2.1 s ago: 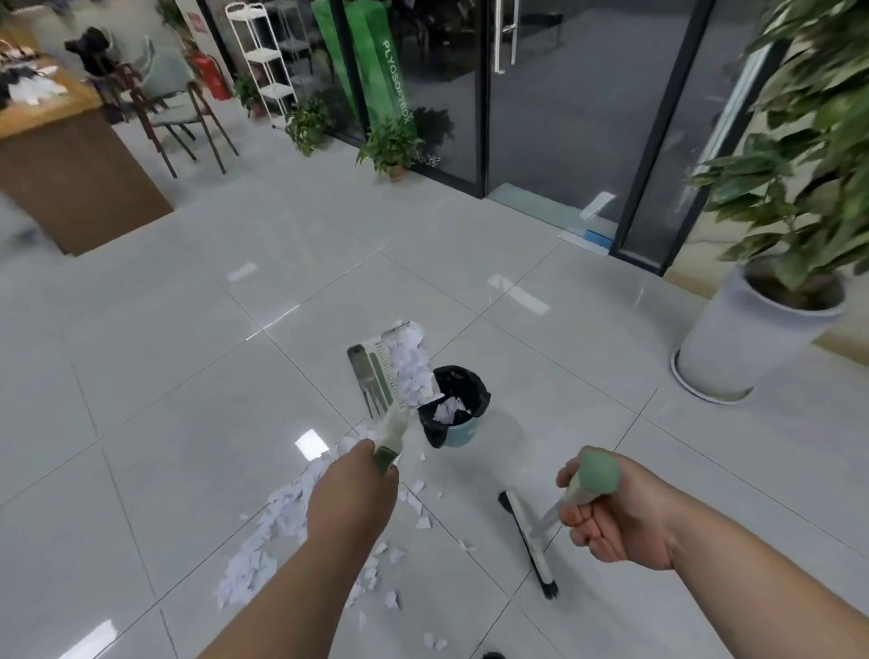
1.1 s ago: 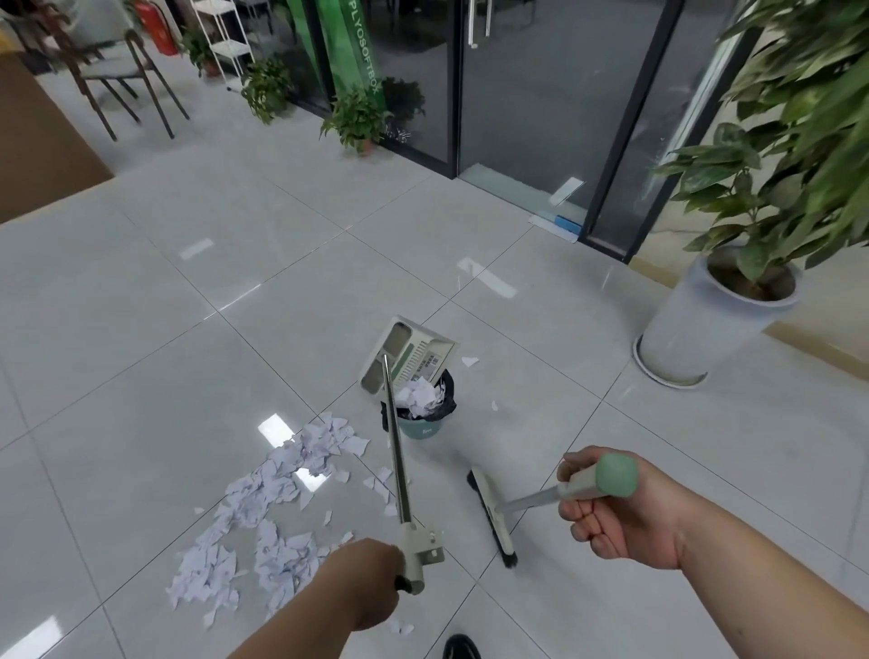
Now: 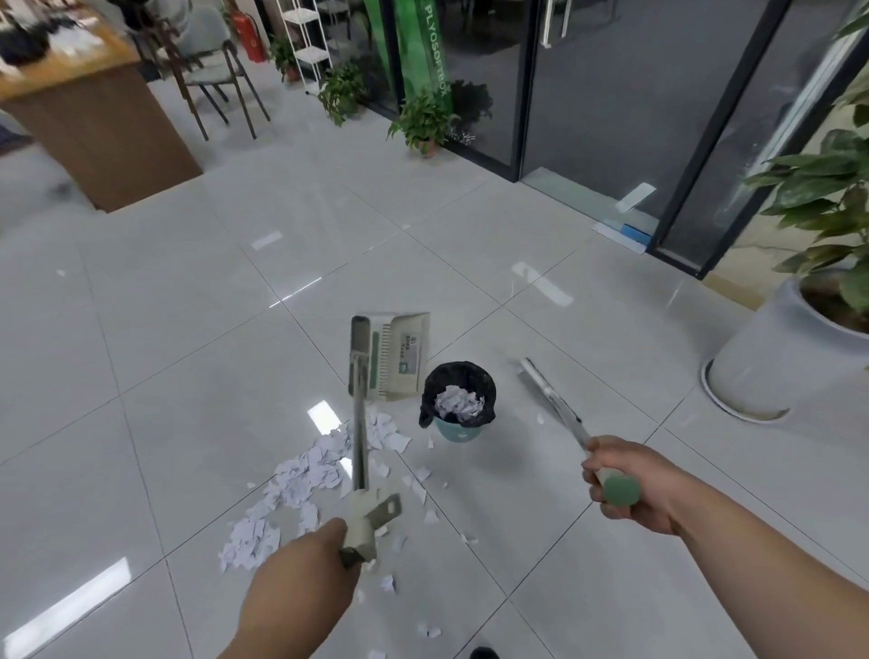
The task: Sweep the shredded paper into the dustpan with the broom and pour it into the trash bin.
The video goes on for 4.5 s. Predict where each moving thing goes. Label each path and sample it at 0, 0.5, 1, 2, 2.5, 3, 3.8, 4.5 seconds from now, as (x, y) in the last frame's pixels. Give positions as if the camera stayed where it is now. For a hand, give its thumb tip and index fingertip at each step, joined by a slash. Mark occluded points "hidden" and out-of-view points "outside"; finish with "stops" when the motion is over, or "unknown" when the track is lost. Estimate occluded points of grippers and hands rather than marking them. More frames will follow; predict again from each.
long-handled dustpan: (387, 356) (340, 465) (297, 563) outside outside outside outside outside
broom with green-tipped handle: (572, 424) (561, 400) (527, 534) outside outside outside outside (209, 640)
shredded white paper: (301, 486) (301, 486) (301, 486) (301, 486) outside outside outside (144, 567)
right hand: (581, 472)/(579, 452) (566, 446)/(565, 443) (598, 652)/(583, 636) outside outside outside outside (265, 631)/(275, 619)

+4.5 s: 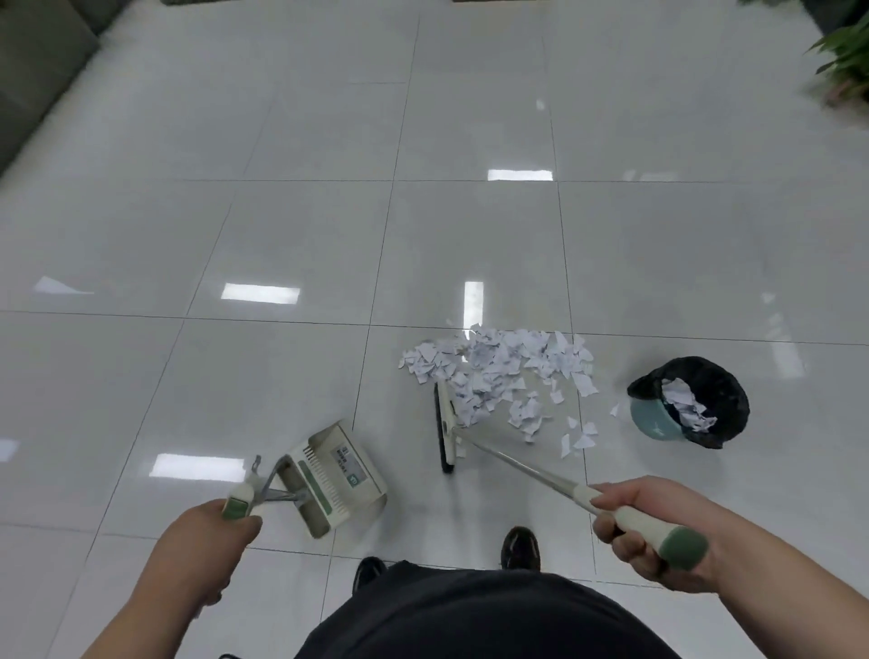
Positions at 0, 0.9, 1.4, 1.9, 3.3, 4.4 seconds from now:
long-handled dustpan: (330, 478) (446, 452) (480, 412) (426, 334) (462, 321) hidden
broom with green-tipped handle: (523, 466) (576, 376) (586, 372) (547, 322) (625, 356) hidden
shredded white paper: (502, 370) (589, 346) (622, 353) (557, 330) (572, 329) hidden
left hand: (242, 532)/(234, 544) (355, 505)/(348, 518) (371, 443)/(364, 454) (338, 336)/(327, 345) (393, 300)/(390, 294) unknown
right hand: (595, 511)/(579, 496) (626, 398)/(622, 408) (653, 418)/(636, 412) (572, 356)/(569, 363) (656, 442)/(640, 418) unknown

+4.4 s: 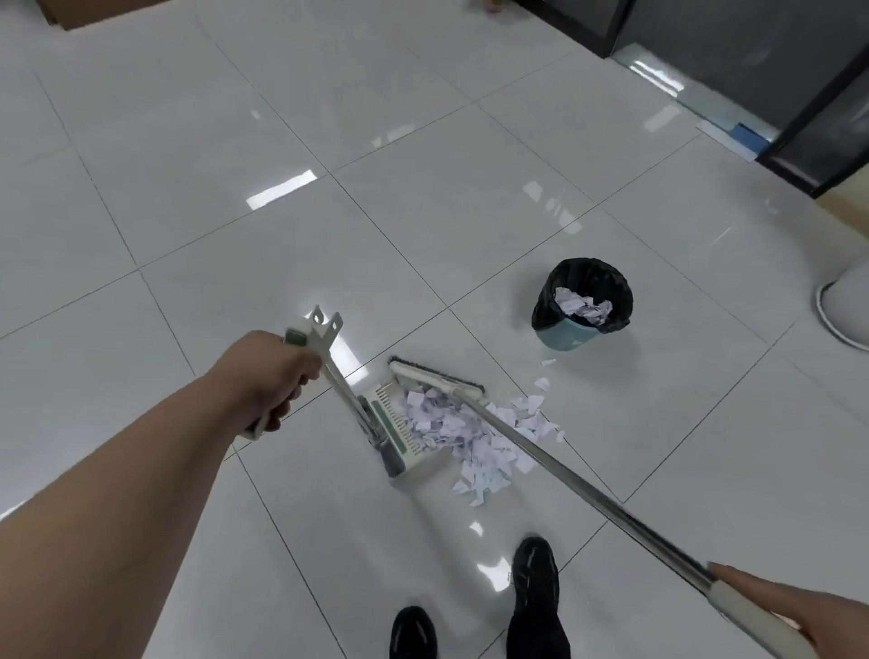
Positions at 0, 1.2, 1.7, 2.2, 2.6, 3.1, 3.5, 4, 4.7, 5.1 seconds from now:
long-handled dustpan: hidden hidden (426, 513) (422, 524) (418, 516) (414, 499) (419, 534) (463, 578) outside outside
broom with green-tipped handle: hidden hidden (541, 636) (540, 635) (535, 628) (529, 604) (631, 638) outside outside outside
shredded white paper: hidden hidden (456, 568) (452, 576) (447, 565) (440, 540) (457, 515) (508, 519) (815, 268) outside

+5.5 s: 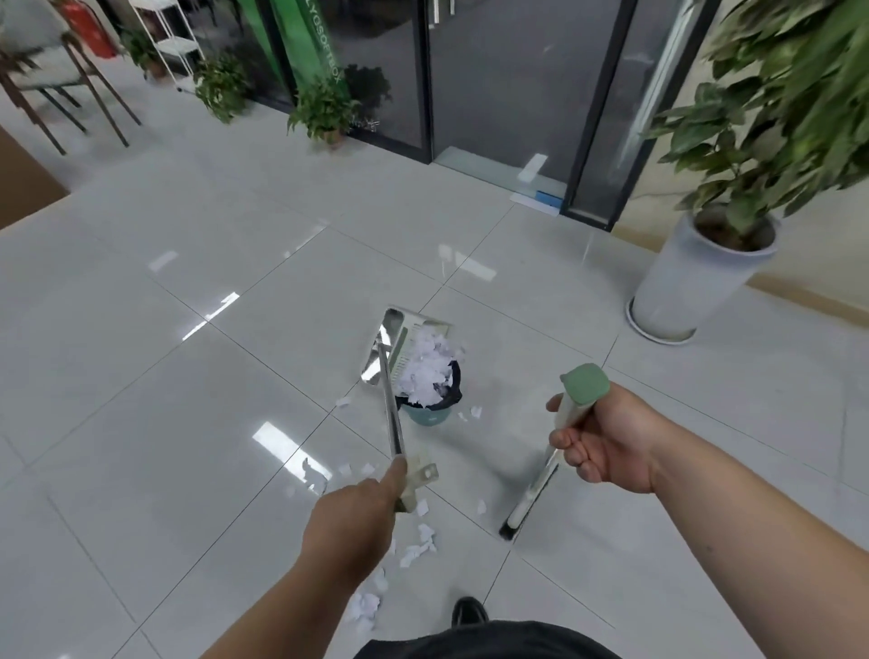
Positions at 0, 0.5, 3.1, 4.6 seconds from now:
long-handled dustpan: (405, 347) (415, 351) (264, 549) outside
broom with green-tipped handle: (546, 469) (534, 478) (500, 541) outside
shredded white paper: (426, 364) (437, 375) (409, 401) (409, 401)
left hand: (384, 499)/(401, 444) (394, 554)/(423, 480) outside/(177, 614) outside
right hand: (564, 393)/(554, 408) (567, 399)/(567, 417) (580, 651)/(558, 602) outside

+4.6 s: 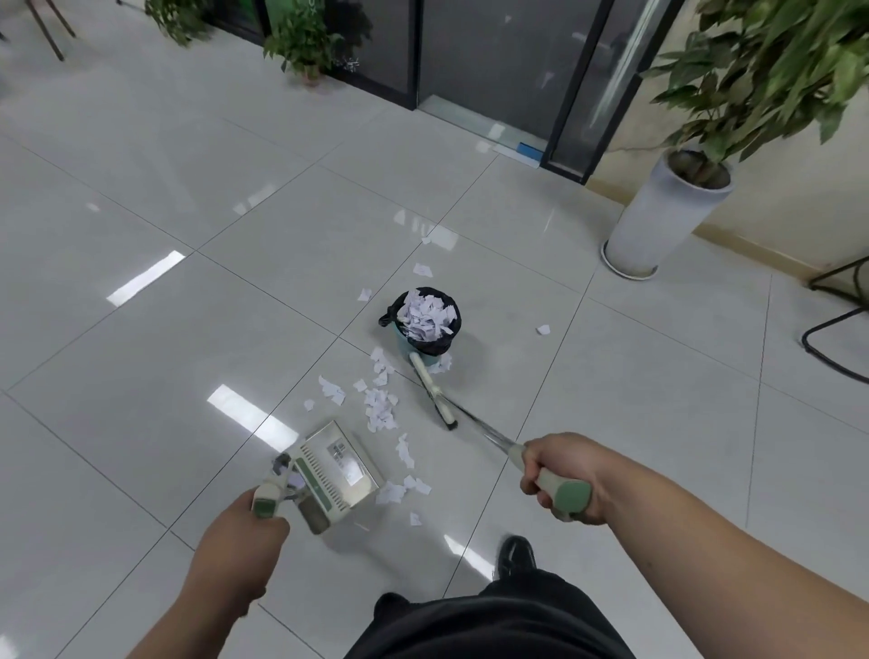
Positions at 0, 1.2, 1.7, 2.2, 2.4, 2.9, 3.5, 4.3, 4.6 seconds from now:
long-handled dustpan: (327, 476) (467, 424) (408, 536) (336, 576) (335, 547) (382, 503) (432, 434) (498, 376) (497, 384)
broom with green-tipped handle: (482, 428) (604, 320) (484, 411) (495, 406) (491, 377) (501, 327) (545, 303) (582, 278) (592, 297)
teal trash bin with black liner: (425, 323) (425, 323) (425, 323) (445, 335) (451, 319) (465, 271) (496, 244) (516, 221) (447, 263)
shredded white paper: (426, 315) (426, 315) (426, 315) (442, 329) (449, 312) (465, 264) (495, 238) (514, 215) (447, 254)
left hand: (263, 532)/(271, 515) (408, 493)/(406, 489) (341, 652)/(336, 647) outside/(279, 650) (262, 654)/(270, 633) (305, 605)/(309, 583) (385, 511)/(384, 491) (446, 442)/(445, 426) (451, 437)/(447, 411)
right hand: (535, 483)/(514, 471) (615, 371)/(612, 363) (534, 441)/(515, 438) (544, 460)/(539, 450) (543, 431)/(537, 423) (552, 365)/(549, 359) (604, 339)/(594, 333) (638, 314)/(628, 311) (663, 327)/(645, 328)

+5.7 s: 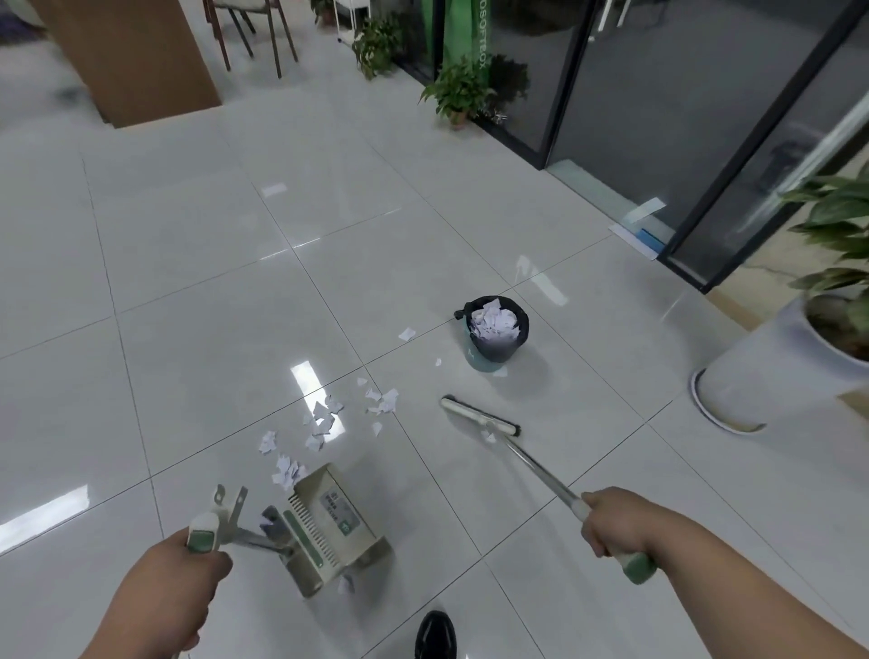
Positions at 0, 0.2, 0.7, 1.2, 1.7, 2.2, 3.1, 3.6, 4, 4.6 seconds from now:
long-handled dustpan: (324, 529) (318, 505) (341, 393) (341, 300) (344, 307) (345, 314) (338, 301) (351, 292) (377, 297) (397, 306)
broom with green-tipped handle: (539, 470) (540, 456) (457, 352) (390, 246) (376, 240) (384, 246) (380, 238) (384, 212) (429, 237) (479, 258)
left hand: (215, 572)/(230, 546) (212, 554)/(216, 547) (268, 403)/(277, 400) (322, 302)/(331, 303) (319, 300)/(324, 305) (324, 305)/(325, 311) (316, 300)/(318, 305) (322, 305)/(324, 303) (328, 319)/(327, 318) (340, 325)/(339, 329)
right hand: (601, 554)/(596, 537) (606, 542)/(601, 526) (486, 349)/(479, 347) (423, 163)/(411, 203) (384, 163)/(378, 193) (395, 178)/(389, 198) (400, 176)/(398, 195) (417, 221)/(407, 225) (438, 281)/(435, 277) (478, 310)/(479, 297)

